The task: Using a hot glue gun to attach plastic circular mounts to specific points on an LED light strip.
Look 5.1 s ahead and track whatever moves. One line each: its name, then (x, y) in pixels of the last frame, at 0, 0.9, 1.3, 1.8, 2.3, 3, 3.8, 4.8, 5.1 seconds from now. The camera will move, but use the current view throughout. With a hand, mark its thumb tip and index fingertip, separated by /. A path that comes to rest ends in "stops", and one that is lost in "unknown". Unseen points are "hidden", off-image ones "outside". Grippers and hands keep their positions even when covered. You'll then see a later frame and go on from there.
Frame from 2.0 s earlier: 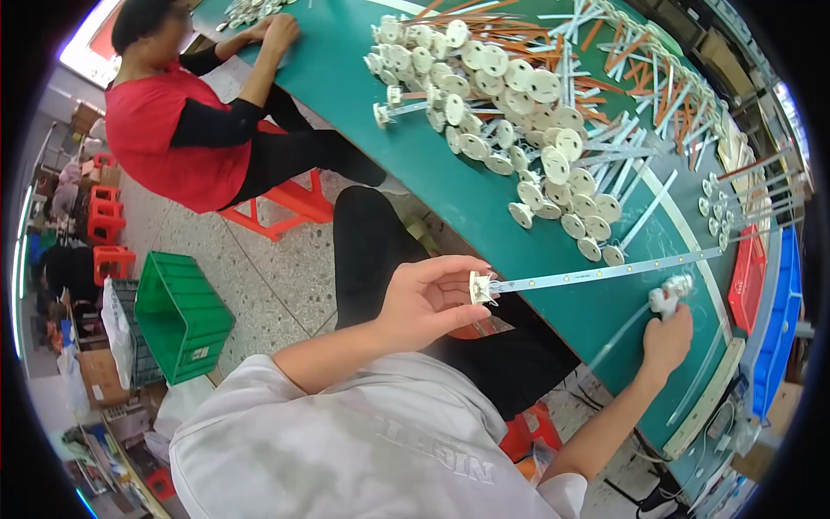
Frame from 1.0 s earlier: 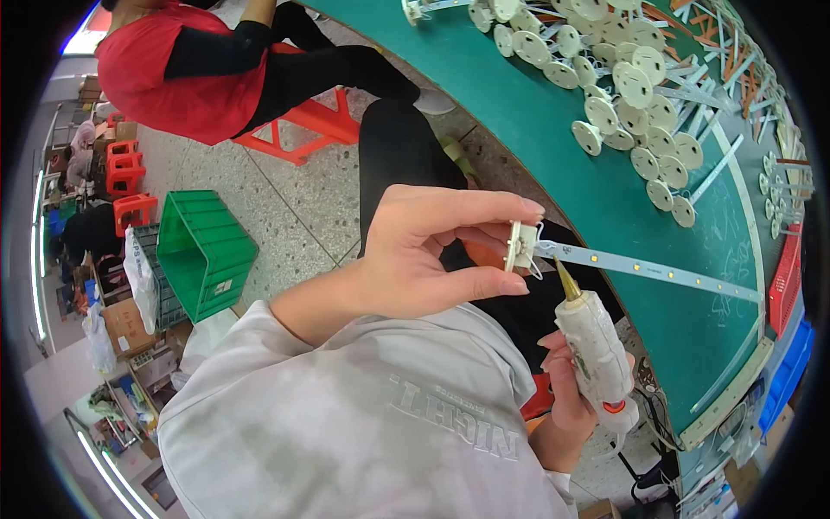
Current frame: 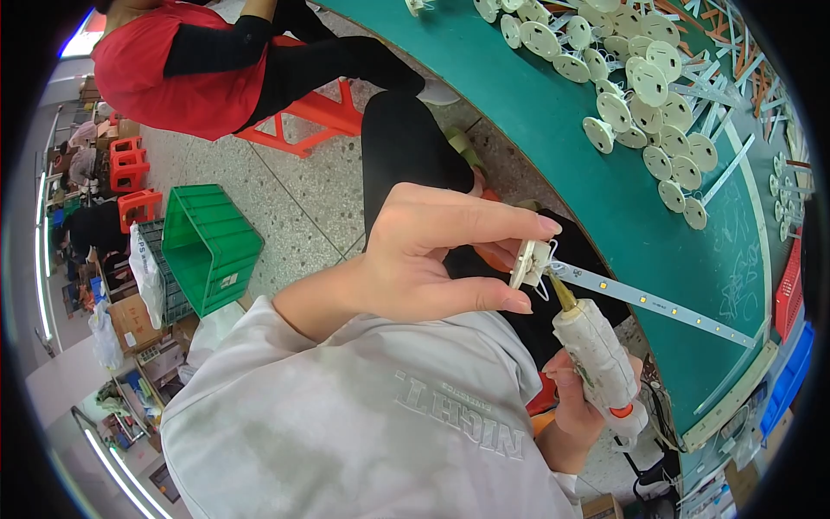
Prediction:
white hot glue gun: (599, 359) (598, 358) (592, 359) (584, 366) (591, 366) (589, 369) (585, 372) (577, 361) (697, 337)
LED strip with round mount: (641, 300) (640, 268) (650, 281) (648, 271) (651, 287) (657, 302) (658, 302) (672, 271) (687, 270)
left hand: (515, 313)/(544, 218) (517, 309)/(539, 239) (520, 302)/(539, 212) (513, 250)/(547, 216) (516, 244)/(553, 237) (511, 243)/(558, 252) (519, 258)/(557, 244) (519, 242)/(554, 228) (536, 265)/(544, 186)
right hand: (547, 376)/(563, 348) (545, 377)/(562, 347) (542, 375)/(561, 348) (546, 386)/(568, 357) (558, 375)/(588, 349) (555, 382)/(578, 354) (555, 383)/(583, 357) (553, 373)/(572, 353) (676, 325)/(685, 314)

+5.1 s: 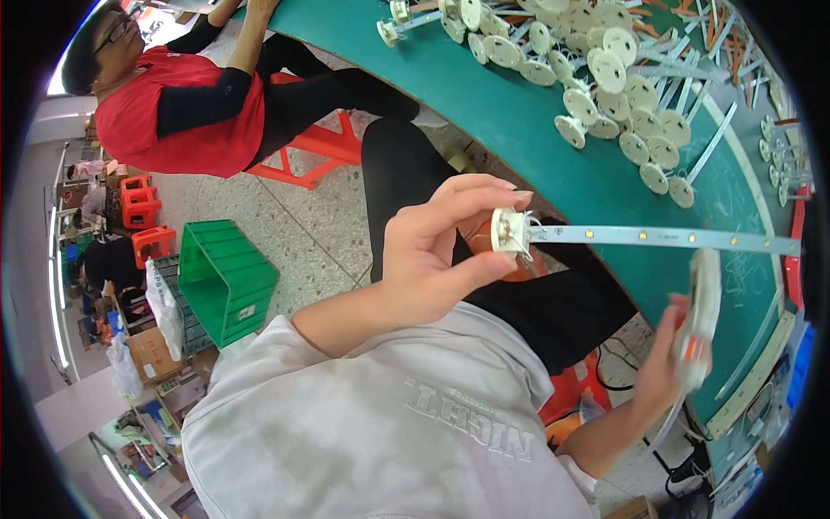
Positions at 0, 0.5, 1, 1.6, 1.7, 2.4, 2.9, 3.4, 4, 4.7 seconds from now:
white hot glue gun: (700, 318) (723, 236) stops
LED strip with round mount: (648, 237) (732, 245) (805, 281) hidden hidden (806, 213) stops
LED strip with round mount: (709, 148) (709, 148) (709, 148) (709, 148) (709, 148) (709, 148) (718, 131) (732, 157) (729, 296) (696, 296)
left hand: (512, 260)/(514, 187) (586, 259)/(606, 183) (583, 170)/(572, 169) (550, 140)/(527, 150) (546, 139)/(520, 155) (553, 163)/(515, 168) (508, 252)/(496, 239) (539, 278)/(521, 284) (594, 315)/(622, 248) (570, 276)/(593, 224)
right hand: (676, 309)/(686, 296) (715, 284)/(734, 260) (803, 278)/(801, 265) (808, 228)/(804, 231) (797, 218)/(795, 224) (747, 175)/(751, 175) (680, 154)/(679, 151) (731, 156)/(741, 153) (747, 300)/(747, 278) (727, 266)/(750, 230)

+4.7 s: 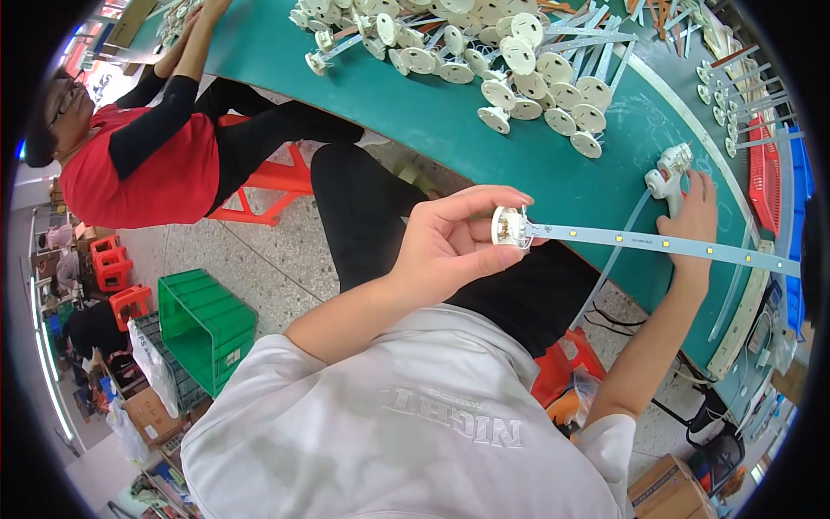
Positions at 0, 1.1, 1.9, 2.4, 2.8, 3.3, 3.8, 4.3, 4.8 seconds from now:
white hot glue gun: (669, 178) (629, 314) (562, 315) (567, 313) (570, 315) (571, 320) stops
LED strip with round mount: (652, 243) (628, 182) (608, 209) (609, 208) (611, 213) (610, 212) (612, 232) (611, 231) (607, 207)
left hand: (513, 250)/(524, 198) (455, 207)/(498, 183) (490, 268)/(485, 198) (493, 270)/(490, 194) (493, 273)/(491, 197) (492, 273)/(487, 200) (485, 269)/(486, 194) (480, 255)/(488, 192) (463, 244)/(487, 195)
right hand: (683, 209)/(699, 168) (625, 348)/(610, 302) (537, 331)/(543, 311) (539, 333)/(546, 311) (552, 331)/(568, 308) (549, 334)/(568, 305) (549, 336)/(569, 311) stops

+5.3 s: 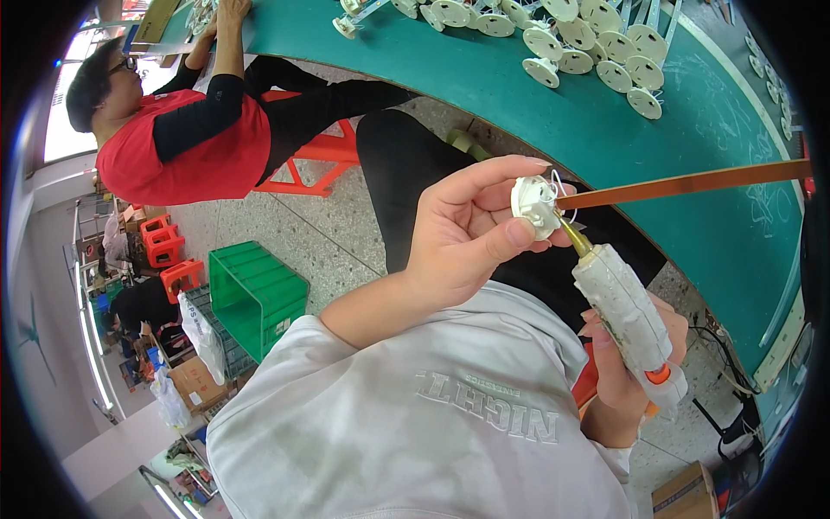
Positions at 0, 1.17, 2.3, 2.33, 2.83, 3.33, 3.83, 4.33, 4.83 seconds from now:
white hot glue gun: (625, 313) (620, 311) (605, 323) (605, 323) (605, 313) (602, 322) (660, 281) (740, 173) (735, 174)
LED strip with round mount: (672, 186) (668, 179) (667, 179) (667, 179) (661, 155) (679, 169) (594, 40) (529, 21) (536, 28)
left hand: (527, 222)/(538, 156) (489, 168)/(555, 158) (456, 178)/(540, 162) (456, 177)/(540, 162) (459, 159)/(541, 147) (524, 228)/(533, 154) (466, 141)/(500, 108) (476, 114)/(551, 130) (498, 118)/(575, 156)
right hand: (598, 330)/(625, 300) (600, 332)/(606, 303) (590, 345)/(601, 318) (589, 345)/(601, 318) (592, 336)/(605, 312) (590, 344)/(609, 328) (648, 284)/(658, 271) (730, 183)/(751, 182) (736, 190)/(755, 182)

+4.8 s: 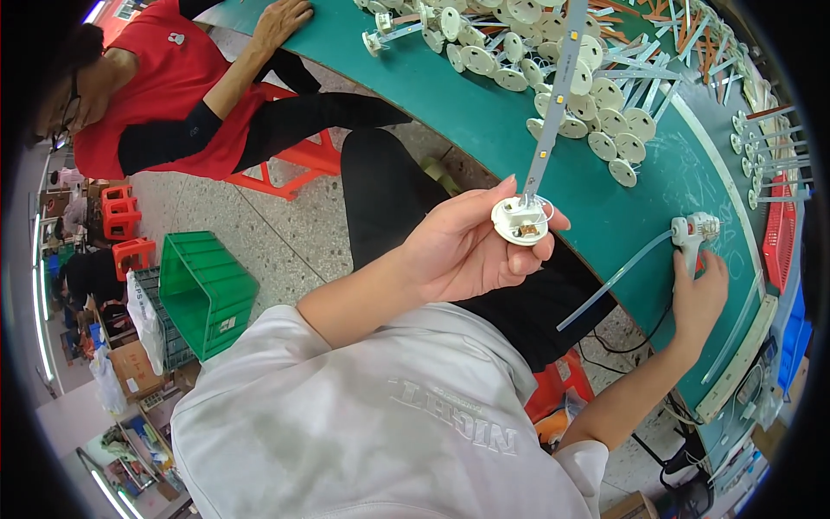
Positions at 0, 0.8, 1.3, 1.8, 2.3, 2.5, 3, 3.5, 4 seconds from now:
white hot glue gun: (693, 236) (681, 229) (681, 229) (681, 229) (681, 229) (681, 229) (691, 232) (737, 348) (619, 351)
LED strip with round mount: (558, 101) (677, 210) (659, 168) (671, 237) (654, 255) (665, 253) (690, 202) (657, 194) (660, 191)
left hand: (503, 170)/(563, 216) (565, 287)/(582, 231) (551, 263)/(564, 208) (562, 291)/(580, 233) (554, 299)/(576, 231) (563, 296)/(582, 232) (541, 254)/(553, 194) (550, 244)/(559, 170) (550, 267)/(556, 168)
right hand: (692, 250)/(711, 245) (634, 212)/(636, 203) (717, 254)/(731, 245) (624, 245)/(637, 225) (626, 257)/(634, 236) (628, 254)/(641, 235) (684, 270)/(705, 243) (699, 375)/(712, 335) (563, 353)/(577, 325)

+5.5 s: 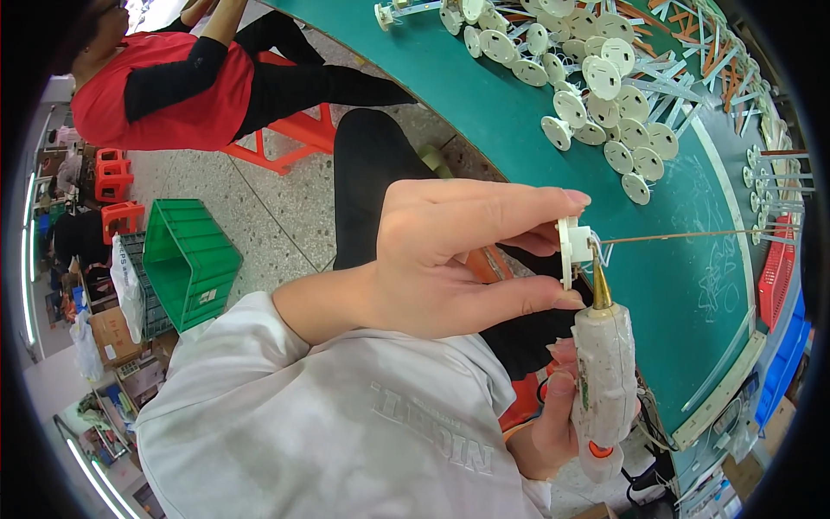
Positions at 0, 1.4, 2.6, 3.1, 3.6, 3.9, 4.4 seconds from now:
white hot glue gun: (604, 376) (590, 381) (695, 326) (713, 428) (694, 262) stops
LED strip with round mount: (685, 235) (692, 240) (679, 153) (556, 87) (699, 58) (771, 224) hidden
left hand: (564, 295)/(581, 203) (557, 298)/(565, 206) (535, 229)/(547, 146) (516, 152)/(507, 76) (519, 124)/(533, 75) (629, 222)/(647, 161) (583, 190)/(578, 184)
right hand: (554, 370)/(573, 353) (546, 379)/(566, 362) (670, 328)/(673, 311) (692, 408)/(688, 386) (686, 279)/(711, 271) (730, 291)/(746, 266) (792, 263)/(793, 261)

